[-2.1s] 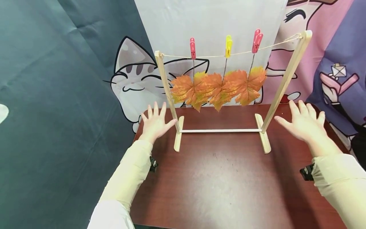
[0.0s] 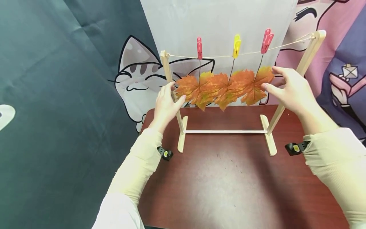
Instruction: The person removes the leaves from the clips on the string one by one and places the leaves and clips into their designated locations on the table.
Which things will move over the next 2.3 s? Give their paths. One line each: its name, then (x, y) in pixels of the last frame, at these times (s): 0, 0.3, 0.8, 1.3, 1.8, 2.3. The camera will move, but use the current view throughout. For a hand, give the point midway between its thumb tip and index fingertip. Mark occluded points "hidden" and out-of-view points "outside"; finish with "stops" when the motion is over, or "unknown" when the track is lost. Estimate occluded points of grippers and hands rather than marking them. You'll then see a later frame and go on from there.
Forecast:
left hand: (179, 88) (186, 84) (198, 79) (201, 70) stops
right hand: (268, 74) (255, 71) (236, 58) (211, 50) (203, 48) (197, 41)

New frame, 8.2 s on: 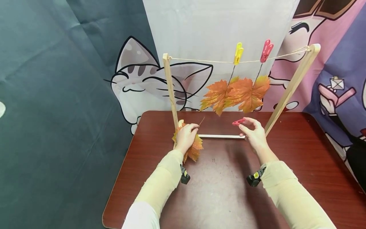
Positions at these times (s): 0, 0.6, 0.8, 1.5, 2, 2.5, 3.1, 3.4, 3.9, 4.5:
orange maple leaf: (193, 144) (194, 150) (196, 152) (197, 158) (198, 162) (197, 164) (197, 165) (197, 165) (197, 165) (194, 167)
pink clothespin: (238, 122) (243, 130) (244, 133) (249, 145) (250, 151) (250, 154) stops
left hand: (198, 127) (198, 134) (198, 136) (199, 141) (201, 146) (201, 149) (201, 151) (201, 152) (202, 154) (202, 147)
right hand: (241, 122) (245, 131) (246, 134) (251, 146) (252, 152) (253, 155) (254, 159) stops

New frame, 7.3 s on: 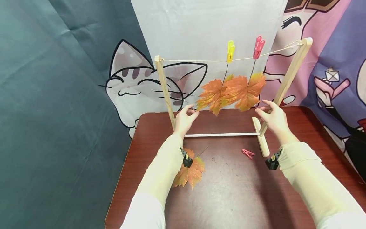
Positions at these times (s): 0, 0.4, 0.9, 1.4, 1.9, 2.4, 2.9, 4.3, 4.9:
orange maple leaf: (216, 95) (216, 95) (216, 95) (216, 95) (216, 95) (216, 95) (216, 95) (216, 95) (223, 101)
left hand: (197, 108) (193, 105) (192, 101) (193, 91) (197, 81) (204, 75) (219, 72) (231, 72) (230, 72)
right hand: (260, 104) (262, 99) (263, 93) (263, 85) (262, 78) (262, 72) (255, 69) (233, 47) (230, 45)

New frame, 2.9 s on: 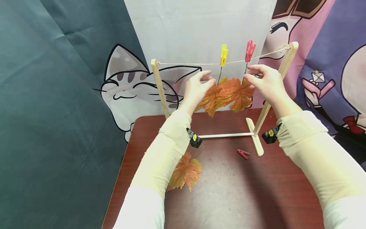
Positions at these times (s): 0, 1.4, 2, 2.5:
left hand: (214, 74) (225, 74) (224, 74) (221, 73)
right hand: (247, 70) (226, 50) (222, 48) (222, 50)

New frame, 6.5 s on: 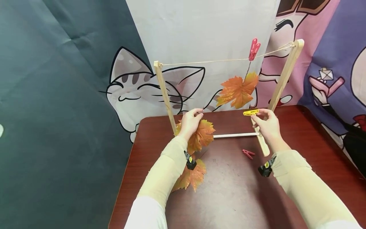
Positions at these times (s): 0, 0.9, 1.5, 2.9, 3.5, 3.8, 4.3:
orange maple leaf: (200, 135) (196, 146) (193, 156) (194, 164) (195, 165) stops
yellow clothespin: (251, 113) (248, 127) (248, 136) (249, 152) (247, 158) (248, 159) (248, 161)
left hand: (203, 112) (201, 127) (197, 136) (198, 141) (200, 144) (199, 145) (200, 150)
right hand: (254, 113) (253, 129) (252, 138) (253, 153) (252, 160) (253, 162) (253, 165)

